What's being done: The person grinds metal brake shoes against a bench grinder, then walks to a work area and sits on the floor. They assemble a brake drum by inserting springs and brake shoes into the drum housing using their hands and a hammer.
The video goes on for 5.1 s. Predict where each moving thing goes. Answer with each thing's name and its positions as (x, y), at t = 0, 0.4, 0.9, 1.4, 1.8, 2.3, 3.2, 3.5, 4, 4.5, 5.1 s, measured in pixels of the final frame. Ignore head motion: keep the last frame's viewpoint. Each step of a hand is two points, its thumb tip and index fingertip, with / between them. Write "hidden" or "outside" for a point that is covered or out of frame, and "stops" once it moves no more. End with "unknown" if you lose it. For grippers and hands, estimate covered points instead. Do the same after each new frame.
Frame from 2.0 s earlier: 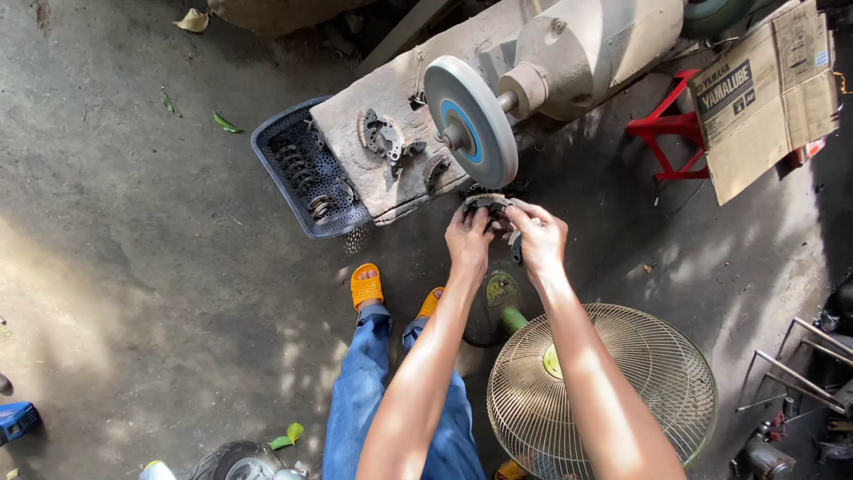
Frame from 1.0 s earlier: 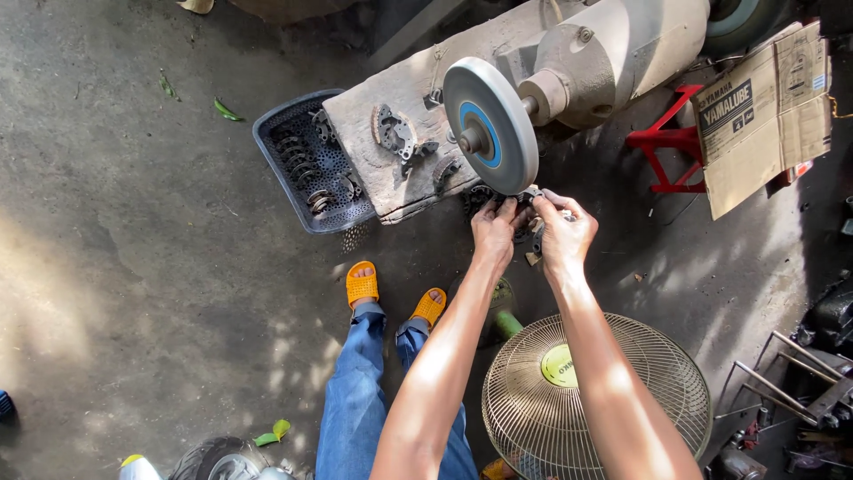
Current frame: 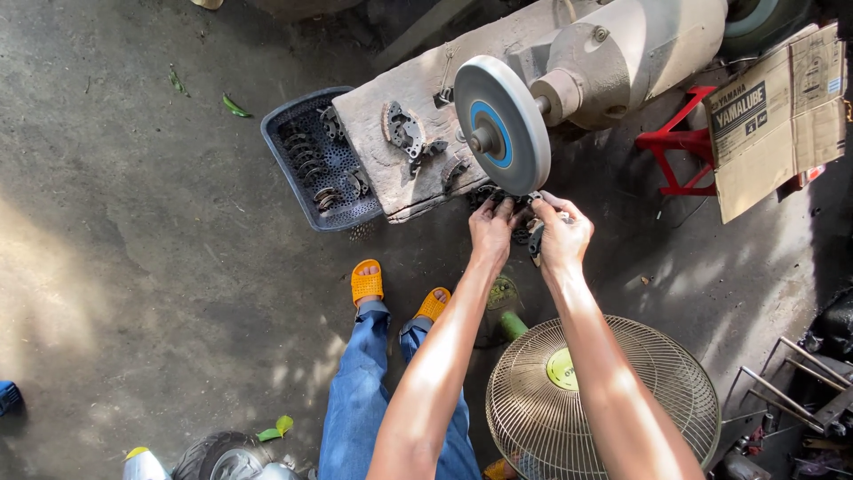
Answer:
bunch of curved metal brake shoes: (520, 207) (529, 204) (502, 203) (490, 206) (463, 253) (492, 229) (507, 204) (514, 205) (492, 206) (477, 292) (461, 301)
curved metal brake shoe: (392, 123) (392, 123) (392, 123) (392, 123) (392, 123) (392, 123) (392, 123) (392, 123) (392, 123) (392, 123) (379, 110)
left hand: (508, 201)/(506, 193) (519, 201)/(514, 194) (503, 200)/(498, 192) (483, 213)/(472, 201) (464, 263)/(453, 229) (480, 238)/(472, 229) (488, 201)/(489, 203) (498, 198)/(498, 200) (482, 213)/(480, 215) (426, 254)/(420, 244) (403, 124)/(411, 125)
right hand: (530, 203)/(541, 189) (540, 204)/(552, 190) (521, 199)/(534, 189) (508, 209)/(518, 198) (469, 271)/(478, 246) (494, 232)/(502, 222) (508, 197)/(520, 187) (520, 194)/(529, 186) (497, 200)/(501, 197) (490, 279)/(478, 258) (461, 282)/(457, 272)

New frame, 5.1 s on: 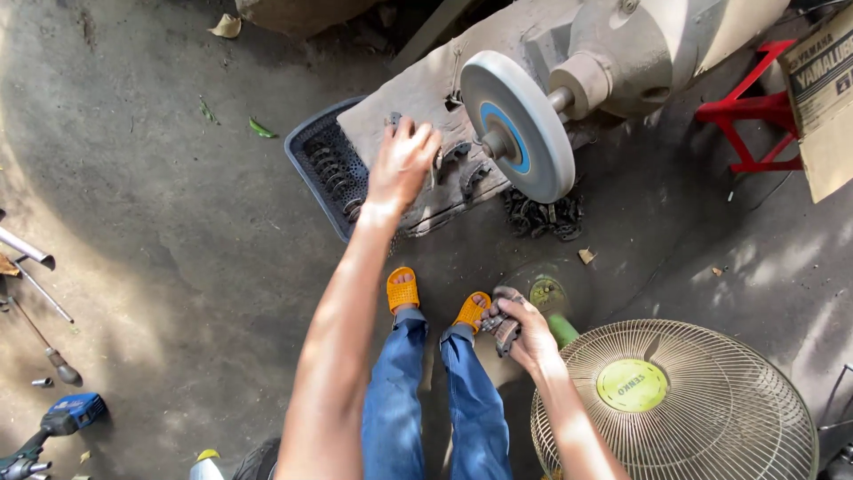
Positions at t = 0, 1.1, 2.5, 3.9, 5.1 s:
bunch of curved metal brake shoes: (503, 320) (536, 258) (550, 246) (589, 276) (591, 242)
curved metal brake shoe: (397, 127) (527, 219) (527, 212) (538, 260) (573, 200)
left hand: (425, 137)/(433, 137) (513, 228)/(512, 228) (523, 218)/(522, 220) (543, 259)/(534, 249) (565, 200)/(559, 191)
right hand: (500, 300)/(496, 288) (538, 218)/(541, 214) (548, 210)/(549, 208) (571, 284)/(574, 264) (593, 210)/(603, 196)

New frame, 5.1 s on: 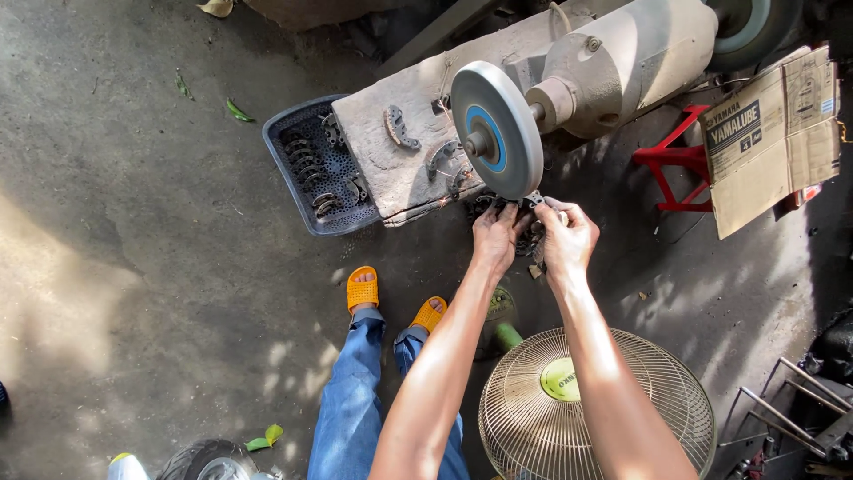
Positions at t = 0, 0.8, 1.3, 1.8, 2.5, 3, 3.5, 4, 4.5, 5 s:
bunch of curved metal brake shoes: (534, 237) (492, 283) (405, 248) (417, 243) (489, 286) (435, 281) (434, 280) (423, 280) (439, 286) (437, 290)
curved metal brake shoe: (522, 201) (431, 245) hidden hidden hidden hidden hidden hidden hidden hidden
curved metal brake shoe: (460, 180) (460, 180) (460, 180) (453, 236) (538, 295) (537, 185) (547, 194) (543, 183) (553, 192) (550, 199)
left hand: (515, 204)/(511, 197) (432, 244)/(420, 228) (394, 220)/(411, 216) (433, 241)/(426, 222) (512, 279)/(501, 266) (444, 262)/(443, 260) (448, 270)/(438, 249) (444, 275)/(432, 252) (461, 278)/(449, 255) (459, 282)/(447, 261)
right hand: (538, 209)/(547, 199) (499, 241)/(491, 256) (468, 225)/(469, 220) (469, 241)/(466, 241) (546, 291)/(542, 289) (527, 178)/(527, 169) (542, 182)/(542, 170) (531, 165)/(533, 157) (549, 177)/(552, 162) (546, 191)/(544, 180)

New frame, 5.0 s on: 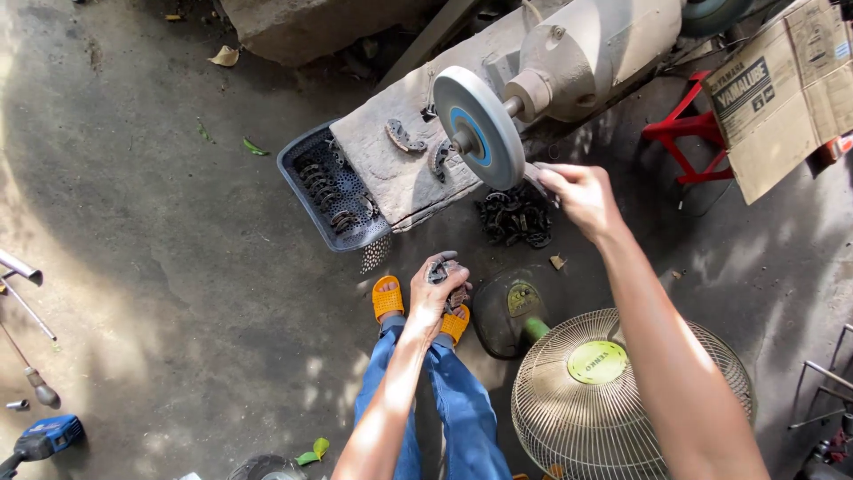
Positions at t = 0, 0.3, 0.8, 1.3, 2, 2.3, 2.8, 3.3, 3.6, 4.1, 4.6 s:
bunch of curved metal brake shoes: (448, 283) (443, 280) (438, 280) (455, 277) (449, 276) (451, 277) (495, 279) (508, 271) (497, 275) (469, 267) (435, 272)
curved metal brake shoe: (540, 183) (534, 175) (537, 174) (547, 194) (532, 180) (532, 189) (530, 248) (529, 258) (531, 261) (534, 173) (527, 166)
left hand: (467, 273)/(454, 255) (462, 272)/(450, 254) (459, 269)/(445, 252) (473, 268)/(459, 251) (469, 269)/(457, 254) (470, 268)/(458, 252) (513, 283)/(509, 263) (535, 272)/(527, 263) (497, 247)/(496, 247) (475, 241)/(475, 239) (435, 248)/(438, 243)
right hand: (538, 177)/(535, 166) (526, 167)/(524, 153) (533, 160)/(532, 147) (560, 183)/(552, 169) (528, 170)/(527, 155) (538, 182)/(536, 168) (545, 239)/(533, 232) (542, 249)/(530, 241) (543, 256)/(533, 248) (538, 174)/(532, 163) (522, 159)/(518, 148)

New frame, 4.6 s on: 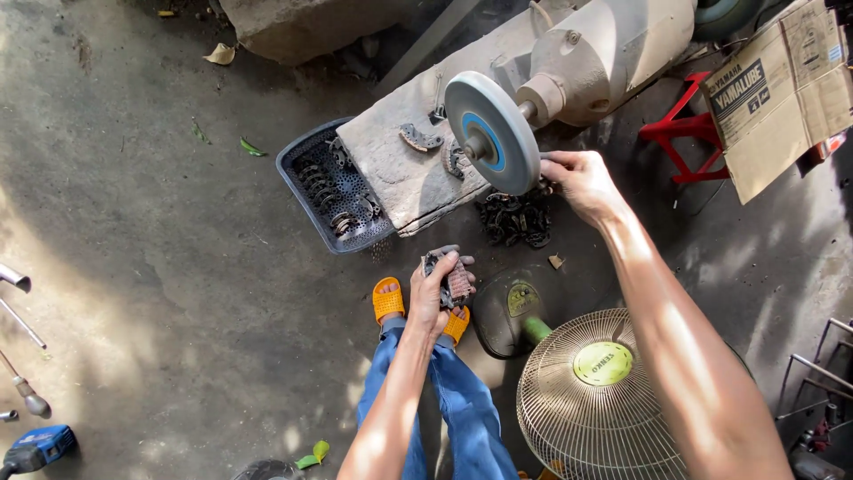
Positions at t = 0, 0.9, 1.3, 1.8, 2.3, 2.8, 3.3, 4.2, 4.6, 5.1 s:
bunch of curved metal brake shoes: (450, 279) (458, 275) (357, 270) (392, 269) (480, 284) (459, 285) (456, 287) (464, 292) (417, 250) (421, 174)
curved metal brake shoe: (545, 173) (476, 280) hidden hidden hidden hidden hidden hidden hidden hidden
curved metal brake shoe: (418, 140) (418, 140) (414, 139) (426, 268) (562, 196) (543, 176) (546, 179) (556, 184) (537, 219) (468, 318)
left hand: (451, 255)/(452, 250) (441, 255)/(462, 248) (352, 266)/(361, 237) (387, 259)/(390, 238) (475, 266)/(474, 248) (455, 267)/(453, 248) (454, 269)/(452, 250) (460, 274)/(457, 256) (432, 255)/(414, 229) (433, 188)/(406, 154)
right hand: (539, 166)/(534, 154) (476, 299)/(477, 279) (408, 151)/(406, 126) (441, 266)/(431, 260) (568, 202)/(568, 186) (540, 173)/(536, 166) (543, 174)/(539, 163) (555, 181)/(551, 168) (540, 217)/(526, 207) (468, 314)/(465, 302)

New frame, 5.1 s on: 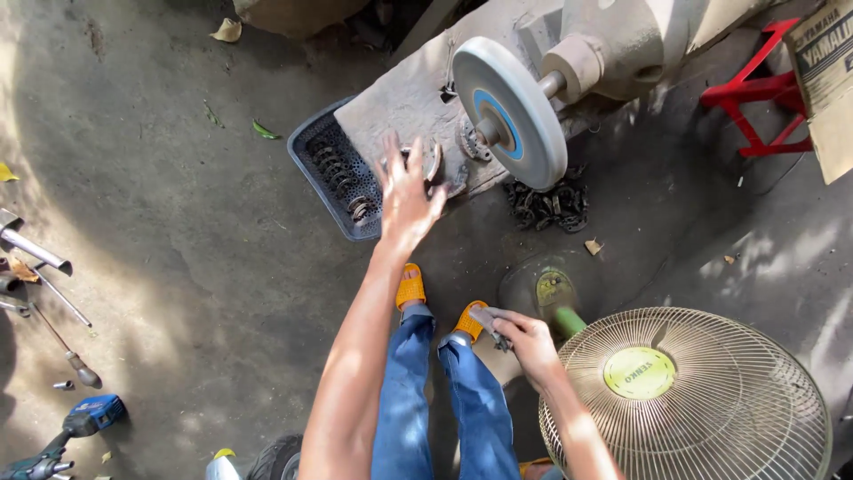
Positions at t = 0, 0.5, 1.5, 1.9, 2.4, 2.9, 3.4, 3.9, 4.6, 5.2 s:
curved metal brake shoe: (490, 325) (532, 273) (543, 192) (552, 189) (573, 184) (533, 192) (506, 238) (536, 210) (545, 185) (516, 202)
left hand: (451, 179)/(419, 140) (532, 283)/(517, 244) (539, 193)/(530, 185) (551, 187)/(546, 183) (566, 184)/(560, 180) (536, 195)/(528, 186) (506, 245)/(500, 227) (527, 225)/(518, 210) (530, 193)/(527, 193) (510, 220)/(504, 222)
right hand: (490, 322)/(488, 308) (545, 273)/(535, 269) (569, 192)/(576, 183) (577, 187)/(585, 179) (593, 187)/(602, 178) (558, 192)/(574, 181) (526, 258)/(532, 222) (538, 207)/(539, 198) (555, 189)/(562, 173) (521, 202)/(521, 204)

